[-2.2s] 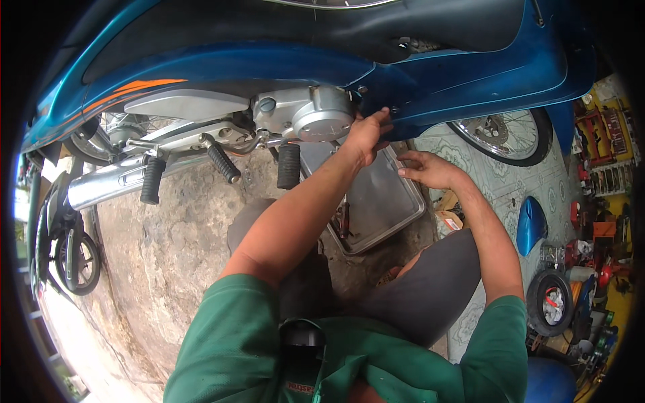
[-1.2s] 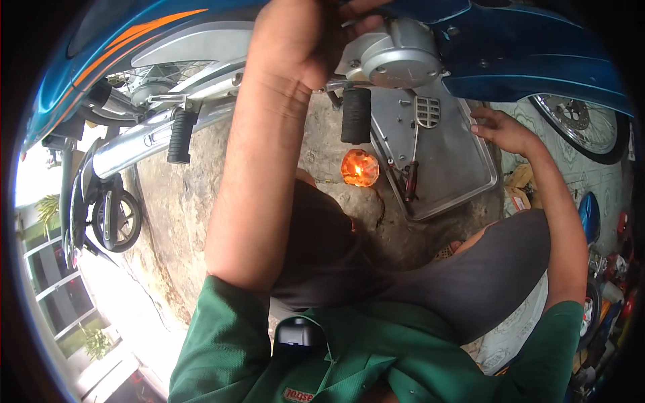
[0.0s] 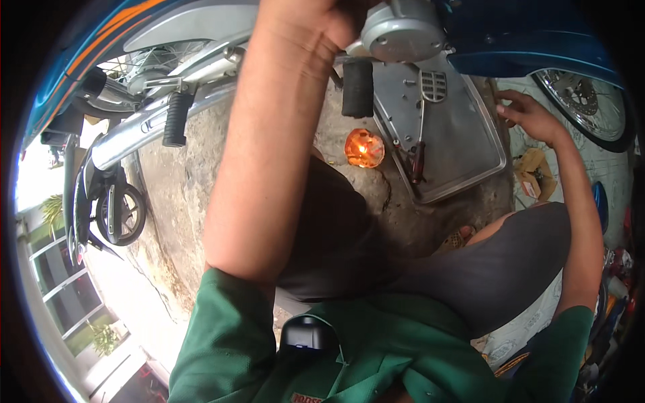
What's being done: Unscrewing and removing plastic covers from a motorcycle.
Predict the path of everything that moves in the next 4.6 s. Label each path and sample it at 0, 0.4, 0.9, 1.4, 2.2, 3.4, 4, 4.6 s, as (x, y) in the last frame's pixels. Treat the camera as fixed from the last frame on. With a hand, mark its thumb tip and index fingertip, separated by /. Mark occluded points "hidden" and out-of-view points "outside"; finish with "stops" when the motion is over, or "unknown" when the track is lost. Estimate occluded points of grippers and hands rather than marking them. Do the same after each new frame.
right hand: (496, 108)/(494, 97) (496, 109)/(495, 97) (502, 104)/(501, 94) (512, 102)/(512, 91) (499, 102)/(493, 81) (511, 80)/(502, 58) unknown

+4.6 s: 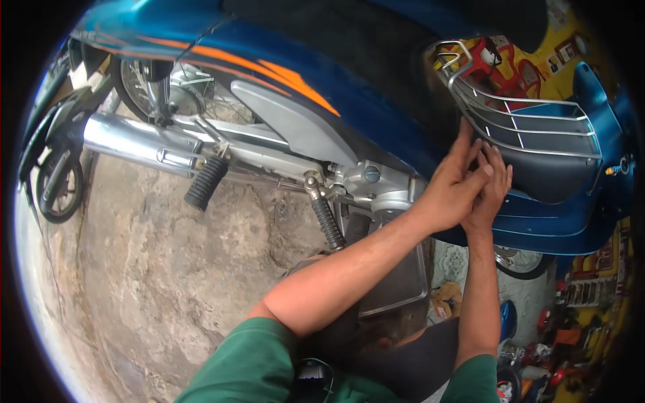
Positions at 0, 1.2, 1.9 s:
left hand: (487, 172)/(463, 116) (508, 173)/(480, 101) (475, 161)/(457, 116)
right hand: (466, 170)/(478, 150) (467, 146)/(477, 122) (475, 239)/(481, 238)

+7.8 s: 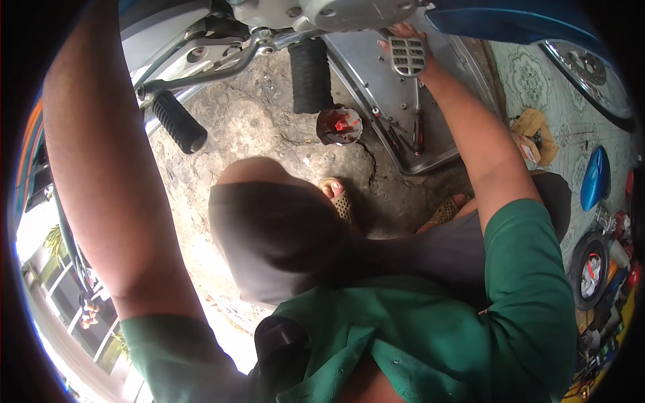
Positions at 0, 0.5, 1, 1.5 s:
right hand: (385, 42)/(388, 33) (375, 39)/(376, 34) (410, 34)/(417, 35) (482, 114)/(482, 107)

